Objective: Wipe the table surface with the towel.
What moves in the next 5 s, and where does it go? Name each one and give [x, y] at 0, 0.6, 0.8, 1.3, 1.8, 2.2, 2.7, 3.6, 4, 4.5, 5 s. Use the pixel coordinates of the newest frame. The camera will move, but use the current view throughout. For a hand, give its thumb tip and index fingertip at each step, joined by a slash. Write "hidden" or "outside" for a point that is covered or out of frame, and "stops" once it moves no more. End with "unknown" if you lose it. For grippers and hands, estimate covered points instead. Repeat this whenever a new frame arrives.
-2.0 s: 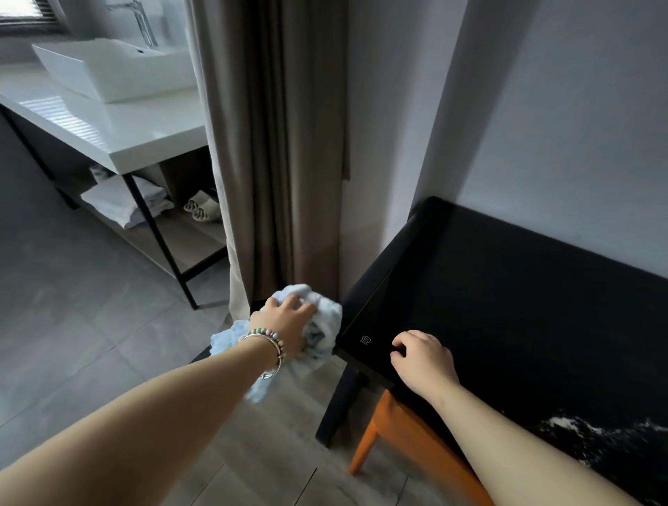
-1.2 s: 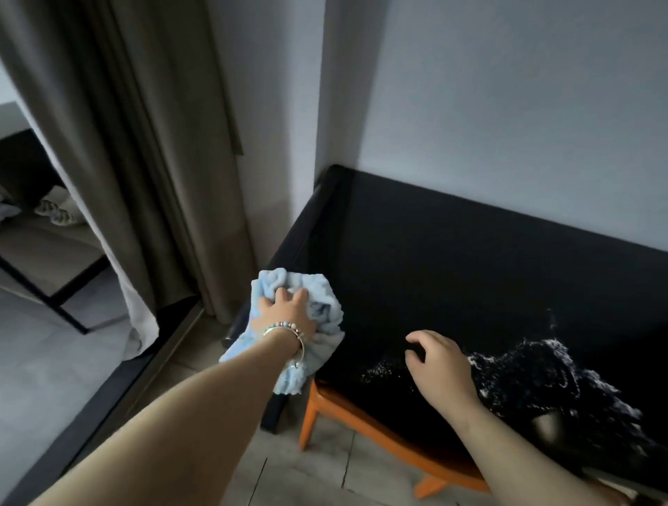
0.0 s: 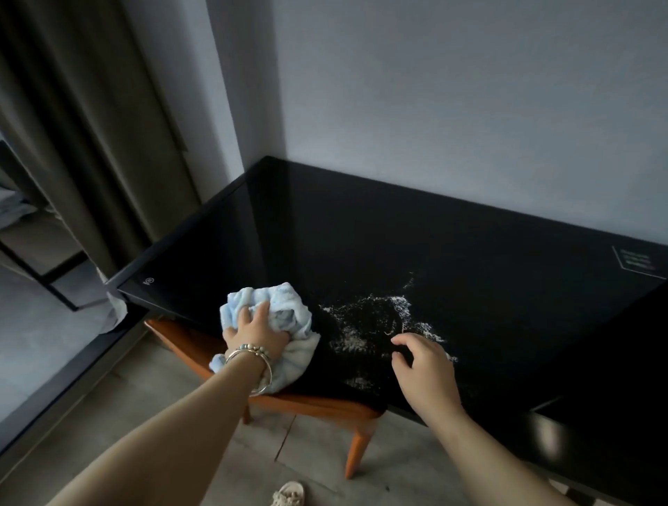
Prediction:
light blue towel: [271, 332] [348, 349] [387, 358] [291, 304] [276, 283] [319, 299] [313, 281] [319, 271] [329, 255] [395, 262] [404, 288]
left hand: [286, 329]/[270, 300] [360, 355]/[349, 315] [388, 359]/[383, 314] [316, 300]/[298, 273] [292, 282]/[290, 252] [331, 296]/[341, 269] [324, 276]/[328, 250] [332, 276]/[343, 247] [342, 257]/[344, 230] [411, 271]/[414, 251] [420, 288]/[423, 270]
right hand: [395, 350]/[389, 335] [438, 363]/[432, 348] [438, 363]/[430, 352] [445, 363]/[439, 348] [413, 324]/[409, 311] [382, 290]/[380, 280] [407, 291]/[407, 282] [383, 260]/[382, 250] [455, 304]/[465, 289] [466, 310]/[466, 289] [474, 319]/[470, 297]

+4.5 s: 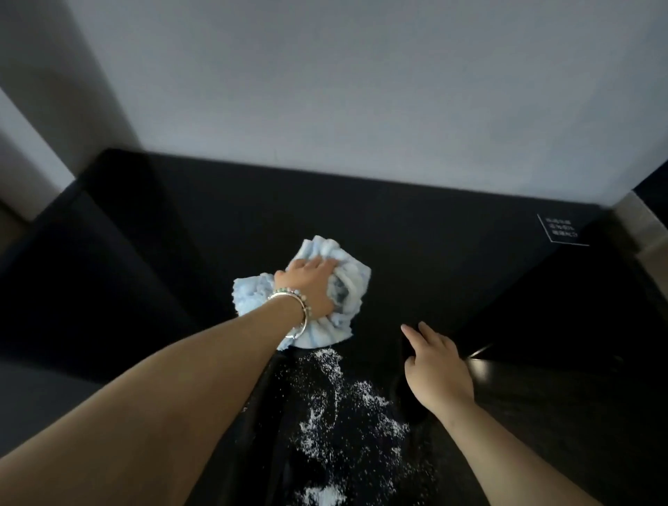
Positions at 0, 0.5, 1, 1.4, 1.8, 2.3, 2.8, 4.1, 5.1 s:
light blue towel: [315, 292] [331, 338] [369, 343] [289, 369] [270, 414] [180, 421] [195, 443] outside [292, 421]
left hand: [336, 303]/[336, 270] [350, 336]/[350, 304] [391, 346]/[385, 303] [309, 348]/[302, 296] [294, 391]/[281, 358] [208, 390]/[168, 360] [217, 419]/[191, 375] outside/[459, 465] [305, 388]/[255, 377]
right hand: [410, 347]/[405, 314] [421, 359]/[412, 324] [464, 380]/[439, 361] [459, 391]/[436, 371] [446, 391]/[431, 373] [430, 409]/[422, 378] [447, 434]/[437, 396] [570, 449]/[547, 419] [540, 459]/[532, 416]

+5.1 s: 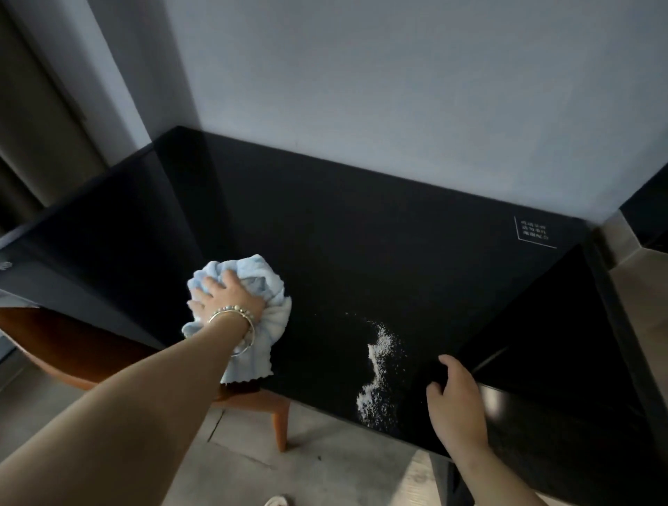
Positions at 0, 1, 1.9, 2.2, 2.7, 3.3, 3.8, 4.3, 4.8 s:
light blue towel: [248, 313] [340, 338] [430, 295] [472, 276] [451, 322] [431, 335] [452, 353] [534, 389] [507, 374]
left hand: [262, 289]/[230, 276] [344, 330]/[356, 300] [431, 289]/[420, 259] [432, 296]/[448, 267] [322, 316]/[311, 288] [321, 326]/[314, 293] [318, 337]/[314, 302] [325, 358]/[318, 320] [310, 380]/[312, 348]
right hand: [434, 382]/[440, 353] [440, 386]/[435, 357] [449, 308]/[458, 287] [467, 276]/[488, 251] [427, 332]/[439, 303] [411, 337]/[424, 311] [431, 355]/[434, 325] [502, 392]/[519, 367] [473, 365]/[494, 340]

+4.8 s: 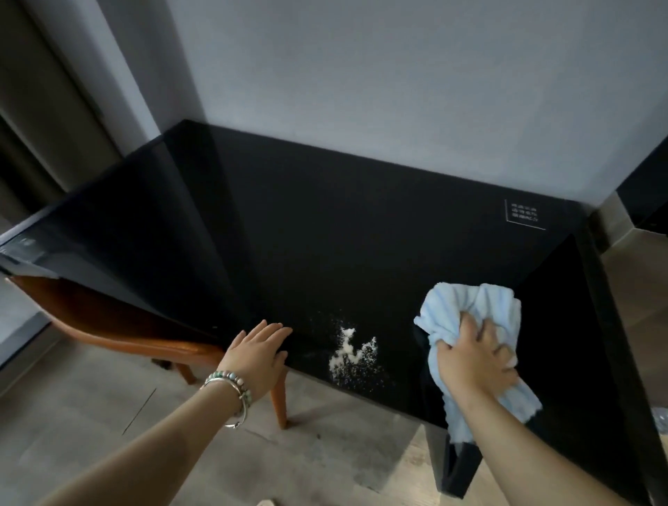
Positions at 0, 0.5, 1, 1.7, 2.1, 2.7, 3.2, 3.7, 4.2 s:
light blue towel: [475, 342] [333, 354] [363, 345] [405, 283] [358, 269] [274, 234] [199, 295] [365, 325] outside
left hand: [286, 342]/[291, 315] [216, 369]/[228, 332] [219, 383]/[226, 339] [247, 352]/[247, 306] [214, 324]/[214, 301] [148, 298]/[141, 273] [120, 307]/[118, 278] [327, 276]/[314, 259] [460, 339]/[454, 304]
right hand: [442, 333]/[466, 311] [318, 366]/[312, 336] [347, 355]/[355, 319] [373, 289]/[385, 267] [344, 269]/[354, 255] [248, 239]/[262, 223] [198, 315]/[188, 305] [349, 347]/[343, 330] [639, 436]/[660, 425]

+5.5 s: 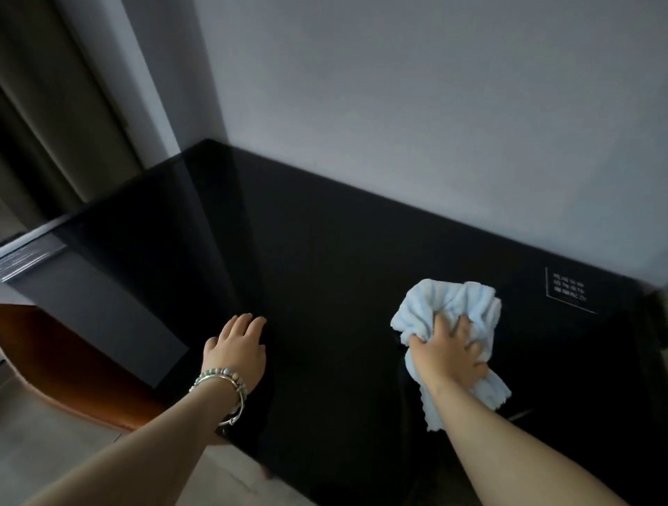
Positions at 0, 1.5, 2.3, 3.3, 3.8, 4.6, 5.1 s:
light blue towel: [449, 334] [89, 220] [155, 327] outside [291, 501] [190, 423] [206, 411]
orange chair: [83, 381] [83, 381] [83, 381] [83, 381] [83, 381] [109, 389] [111, 385]
left hand: [263, 338]/[261, 307] [11, 281]/[21, 257] [91, 323]/[110, 297] [202, 452]/[222, 408] [188, 468]/[213, 421] [93, 392]/[63, 401] [102, 387]/[103, 402]
right hand: [418, 330]/[439, 312] [68, 227]/[79, 216] [145, 347]/[135, 338] outside outside/[277, 494] [180, 413]/[180, 410] [191, 402]/[218, 372]

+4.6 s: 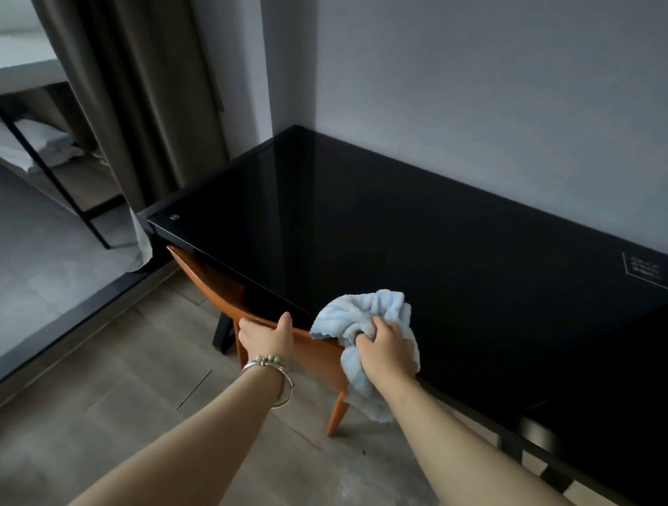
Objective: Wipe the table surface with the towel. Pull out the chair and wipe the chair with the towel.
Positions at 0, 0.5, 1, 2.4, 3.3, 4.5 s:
light blue towel: [371, 339] [368, 336] [369, 337] outside outside [212, 383]
orange chair: [256, 326] [255, 328] [254, 327] [184, 458] outside outside
left hand: [285, 313]/[250, 322] [277, 314]/[276, 326] [272, 323]/[271, 329] outside outside [133, 433]/[127, 409]
right hand: [363, 331]/[358, 330] [360, 327]/[369, 309] [359, 330]/[367, 314] outside/[133, 497] outside [202, 387]/[191, 370]

